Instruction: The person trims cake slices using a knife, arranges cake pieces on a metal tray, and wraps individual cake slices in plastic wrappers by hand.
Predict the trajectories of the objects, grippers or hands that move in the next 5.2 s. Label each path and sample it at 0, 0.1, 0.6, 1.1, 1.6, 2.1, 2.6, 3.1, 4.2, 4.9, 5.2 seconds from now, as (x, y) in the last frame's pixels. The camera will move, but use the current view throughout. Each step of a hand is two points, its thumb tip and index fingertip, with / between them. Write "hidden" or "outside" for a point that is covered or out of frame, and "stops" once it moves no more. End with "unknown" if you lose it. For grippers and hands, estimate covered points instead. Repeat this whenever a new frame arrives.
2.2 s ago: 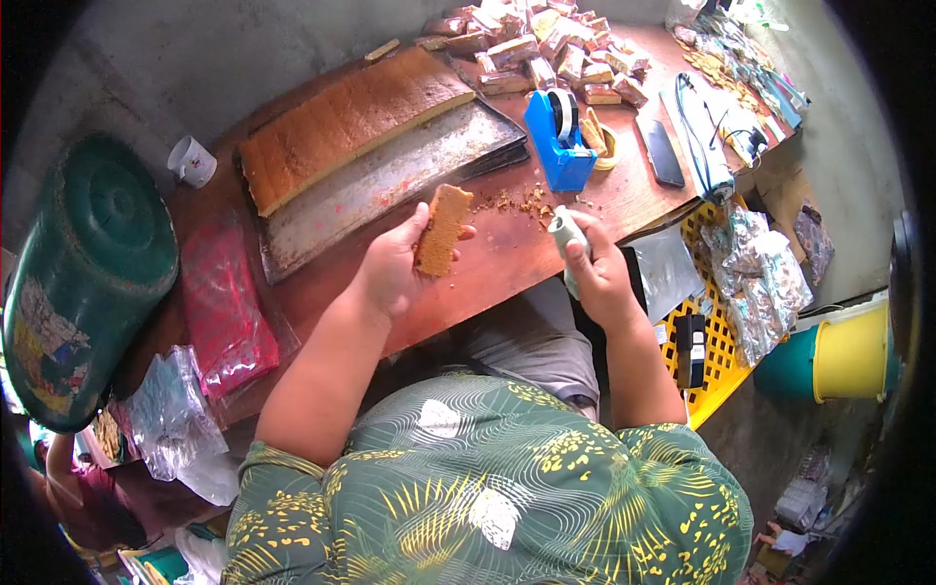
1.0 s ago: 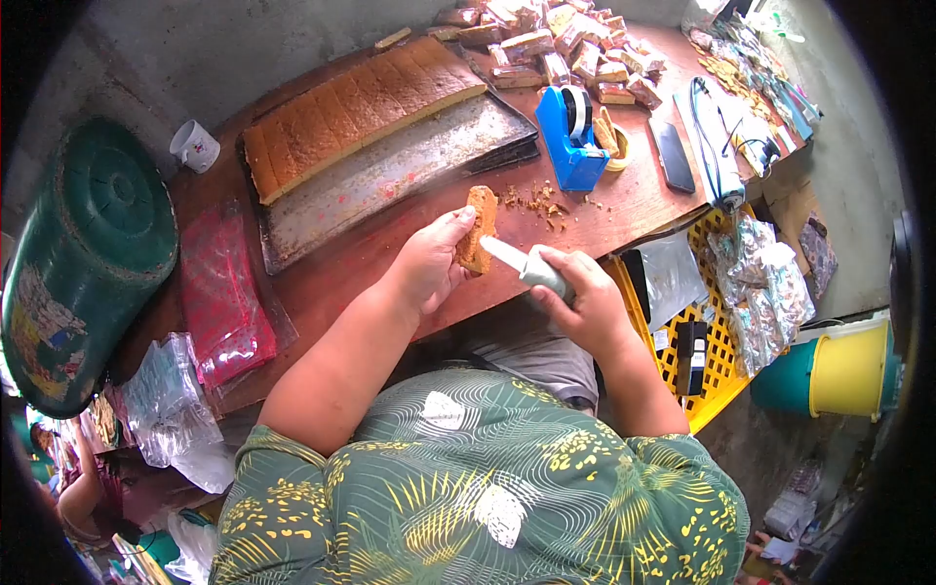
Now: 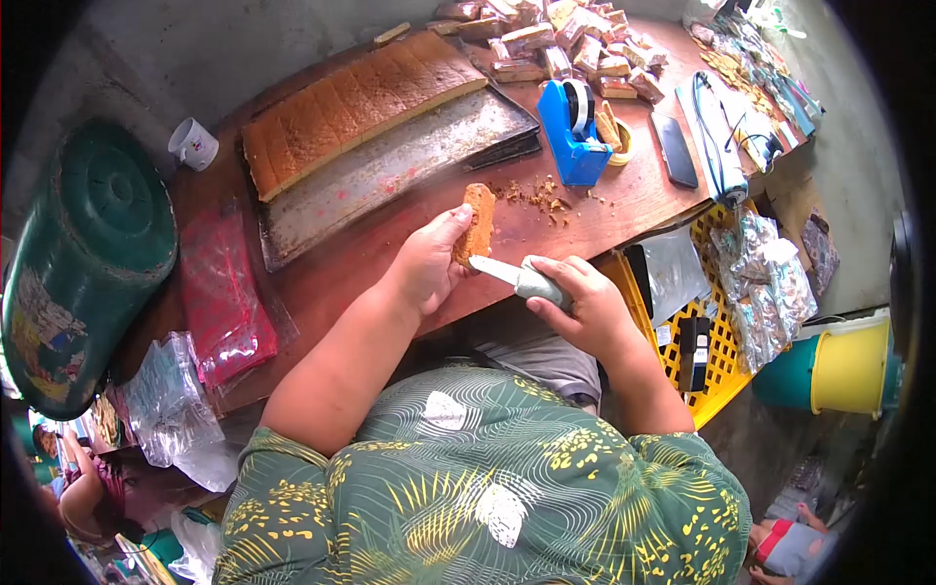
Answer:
golden-brown cake slice: (475, 225) (476, 230) (485, 238) (487, 245) (483, 245) (467, 237) stops
knife with pale green handle: (524, 279) (526, 273) (534, 255) (548, 241) (540, 244) (527, 261) (526, 267) (524, 267) (524, 264) (531, 253) (527, 261)
left hand: (460, 210)/(484, 212) (462, 210)/(485, 211) (483, 226)/(489, 212) (491, 235)/(495, 218) (491, 236)/(492, 219) (452, 215)/(470, 211) (443, 215)/(467, 209) (447, 214)/(469, 208) (449, 216)/(468, 209) (461, 216)/(474, 211) (464, 218)/(473, 209)
right hand: (534, 303)/(534, 260) (535, 299)/(535, 260) (540, 281)/(547, 243) (552, 264)/(561, 228) (545, 269)/(551, 235) (537, 288)/(541, 245) (536, 295)/(540, 250) (534, 294)/(537, 250) (536, 290)/(540, 247) (538, 280)/(545, 238) (536, 286)/(543, 247)

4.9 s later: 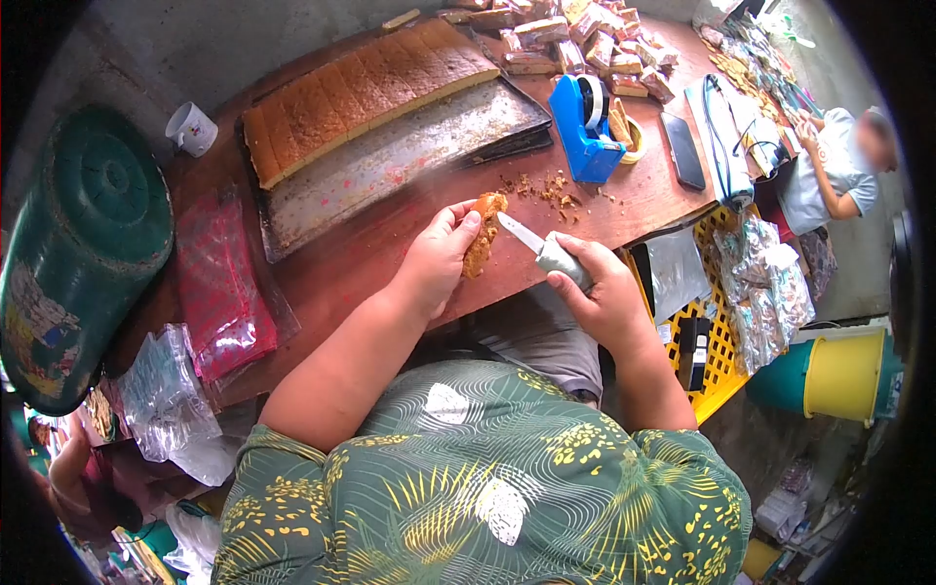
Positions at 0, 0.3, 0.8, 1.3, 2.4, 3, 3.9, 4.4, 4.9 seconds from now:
golden-brown cake slice: (483, 234) (482, 232) (482, 229) (484, 234) (478, 227) (468, 219) (458, 211) (462, 215) (479, 229)
knife with pale green handle: (546, 250) (540, 259) (533, 263) (530, 254) (520, 257) (536, 242) (509, 272) (517, 262) (543, 235)
left hand: (474, 210)/(486, 205) (477, 212)/(485, 202) (469, 213)/(482, 200) (469, 217)/(487, 203) (462, 210)/(491, 200) (448, 205)/(480, 198) (433, 187)/(469, 190) (448, 195)/(476, 193) (476, 221)/(485, 198)
right hand: (552, 278)/(559, 236) (549, 284)/(556, 244) (541, 292)/(544, 249) (541, 275)/(547, 236) (526, 282)/(528, 241) (539, 271)/(545, 231) (520, 301)/(521, 254) (525, 292)/(528, 247) (545, 261)/(554, 221)

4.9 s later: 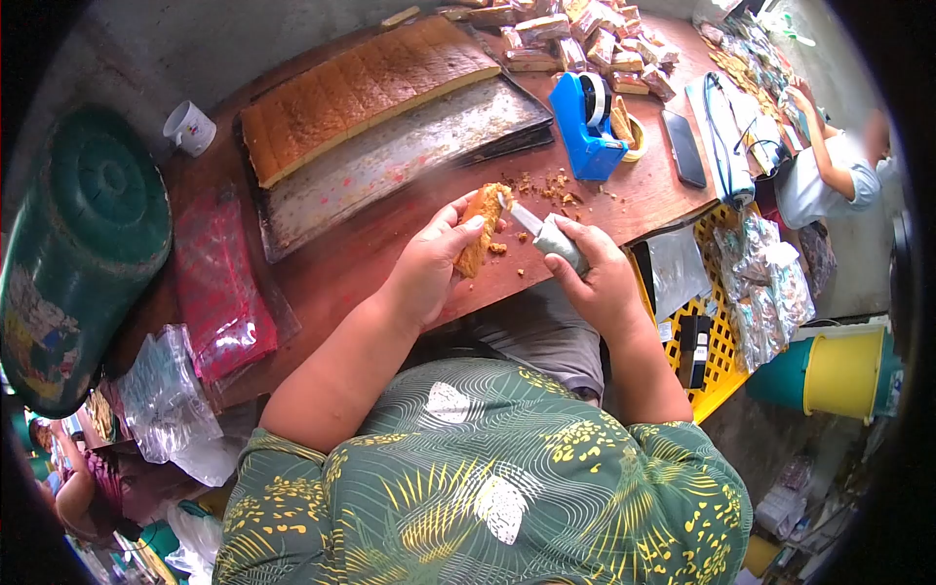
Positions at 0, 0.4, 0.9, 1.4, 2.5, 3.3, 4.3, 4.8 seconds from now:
golden-brown cake slice: (481, 228) (482, 231) (472, 228) (468, 227) (469, 232) (461, 230) (460, 236) (459, 264)
knife with pale green handle: (546, 234) (551, 229) (537, 243) (514, 240) (531, 258) (530, 261) (535, 258) (508, 276)
left hand: (478, 220)/(487, 196) (486, 234)/(487, 198) (478, 251)/(474, 191) (474, 244)/(465, 192) (461, 251)/(470, 207) (455, 247)/(461, 202) (470, 255)/(456, 199) (467, 276)/(474, 217)
right hand: (548, 260)/(557, 220) (553, 258)/(560, 219) (543, 273)/(545, 233) (520, 270)/(525, 228) (533, 272)/(523, 248) (531, 274)/(523, 252) (535, 276)/(528, 246) (520, 309)/(517, 260)

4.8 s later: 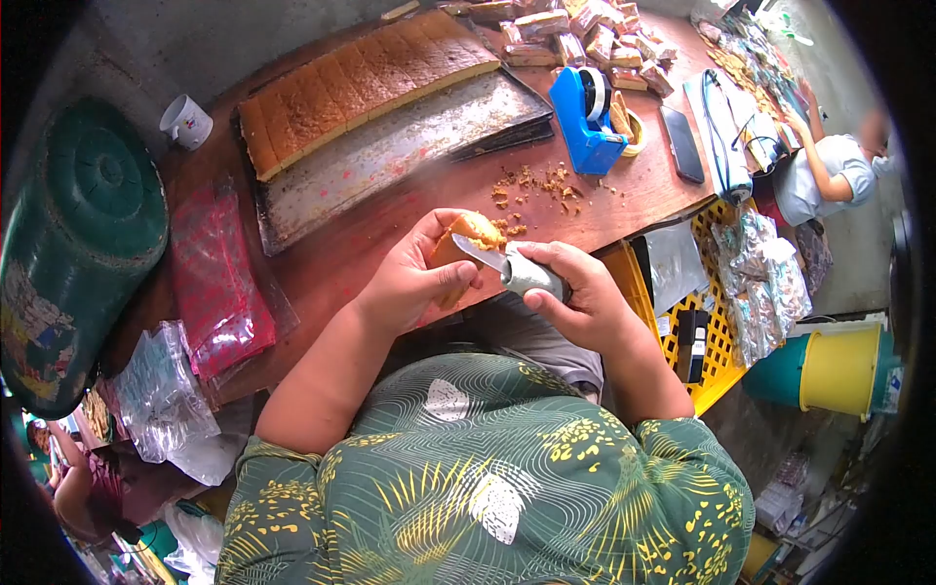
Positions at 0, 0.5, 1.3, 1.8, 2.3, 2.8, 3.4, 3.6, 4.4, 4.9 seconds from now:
golden-brown cake slice: (462, 254) (460, 263) (458, 267) (457, 272) (459, 276) (453, 242) (342, 253) (339, 261) (335, 258) (326, 264)
knife with pale green handle: (510, 268) (511, 275) (529, 260) (515, 280) (523, 271) (546, 235) (554, 245) (499, 296) (527, 245) (634, 217)
left hand: (470, 266)/(476, 208) (467, 275)/(477, 220) (452, 272)/(475, 225) (459, 281)/(486, 233) (458, 284)/(489, 237) (468, 260)/(464, 217) (353, 253)/(341, 226) (351, 261)/(339, 235) (346, 260)/(336, 234) (323, 256)/(320, 231)
right hand: (523, 301)/(519, 252) (523, 307)/(519, 256) (539, 288)/(534, 243) (531, 311)/(520, 261) (533, 299)/(525, 254) (548, 262)/(552, 226) (561, 278)/(570, 247) (511, 326)/(514, 288) (531, 279)/(543, 250) (637, 241)/(649, 215)

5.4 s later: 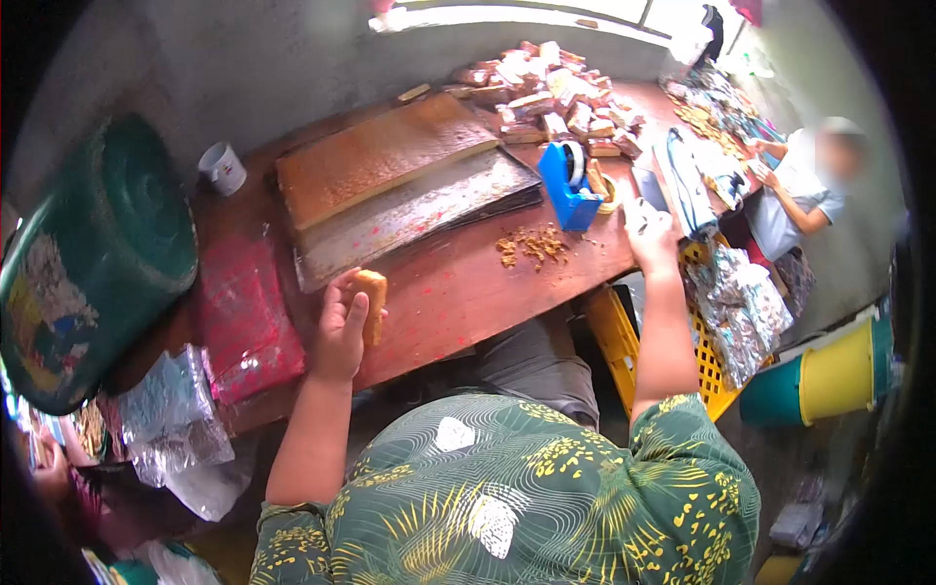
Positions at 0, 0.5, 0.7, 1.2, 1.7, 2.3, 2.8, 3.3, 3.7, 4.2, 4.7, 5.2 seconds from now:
golden-brown cake slice: (369, 304) (422, 324) (462, 273) (523, 240) (536, 235) (510, 272) (486, 262) (485, 262) (482, 261) (489, 266) (503, 237) (453, 253)
clear plastic wrapper with red print: (427, 307) (427, 307) (427, 307) (413, 309) (459, 279) (389, 298) (407, 321) stops
left hand: (360, 292)/(362, 272) (399, 281)/(421, 259) (359, 285)/(389, 270) (371, 305)/(360, 297) (423, 260)/(443, 245) (350, 319)/(349, 277) (372, 302)/(351, 272) (473, 254)/(464, 231) (462, 225)/(456, 215) (522, 182)/(524, 172) (343, 323)/(334, 310) (349, 322)/(341, 297)
right hand: (629, 219)/(631, 197) (455, 340)/(424, 300) (481, 287)/(480, 247) (539, 244)/(519, 233) (552, 238)/(527, 230) (530, 267)/(501, 265) (506, 254)/(480, 242) (497, 257)/(466, 250) (492, 259)/(463, 249) (496, 253)/(467, 244) (517, 236)/(501, 222) (471, 251)/(456, 234)

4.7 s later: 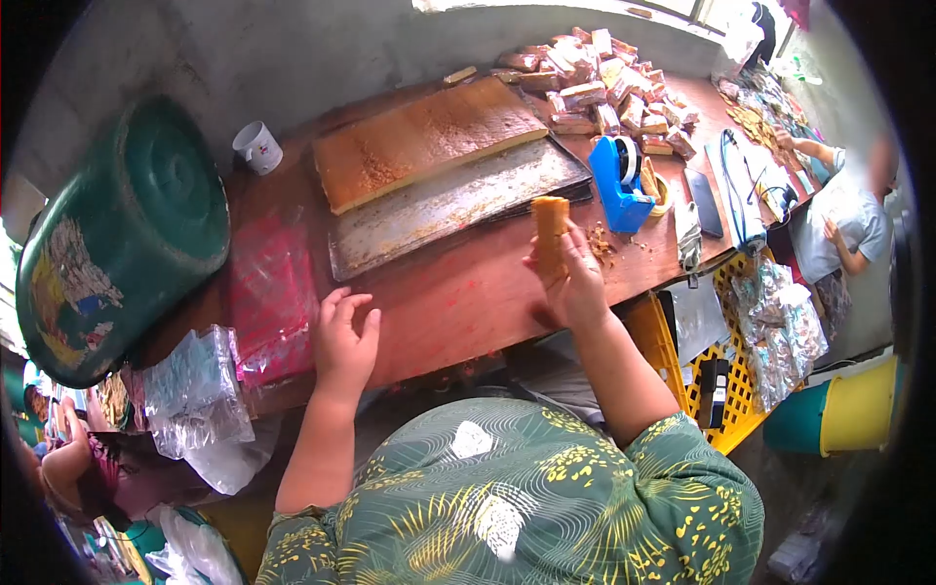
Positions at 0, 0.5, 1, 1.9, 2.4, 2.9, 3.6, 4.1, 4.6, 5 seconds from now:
golden-brown cake slice: (550, 238) (496, 252) (464, 324) (411, 302) (417, 305) (417, 305) (430, 305) (437, 308) (441, 319) (444, 314)
clear plastic wrapper with red print: (433, 309) (433, 309) (433, 309) (433, 309) (430, 303) (431, 291) (441, 297) (450, 302) (452, 315) (454, 313)
left hand: (375, 314)/(366, 301) (382, 314)/(374, 288) (383, 312)/(372, 282) (377, 310)/(372, 283) (390, 254)/(384, 242) (415, 299)/(414, 247) (384, 299)/(392, 283) (396, 314)/(393, 311) (401, 337)/(399, 325) (397, 320)/(398, 323)
right hand: (564, 237)/(548, 220) (514, 250)/(500, 229) (489, 328)/(474, 300) (434, 318)/(417, 277) (468, 373)/(462, 361) (431, 289)/(425, 270) (465, 277)/(467, 271) (474, 295)/(482, 287) (492, 310)/(486, 302) (489, 302)/(483, 296)

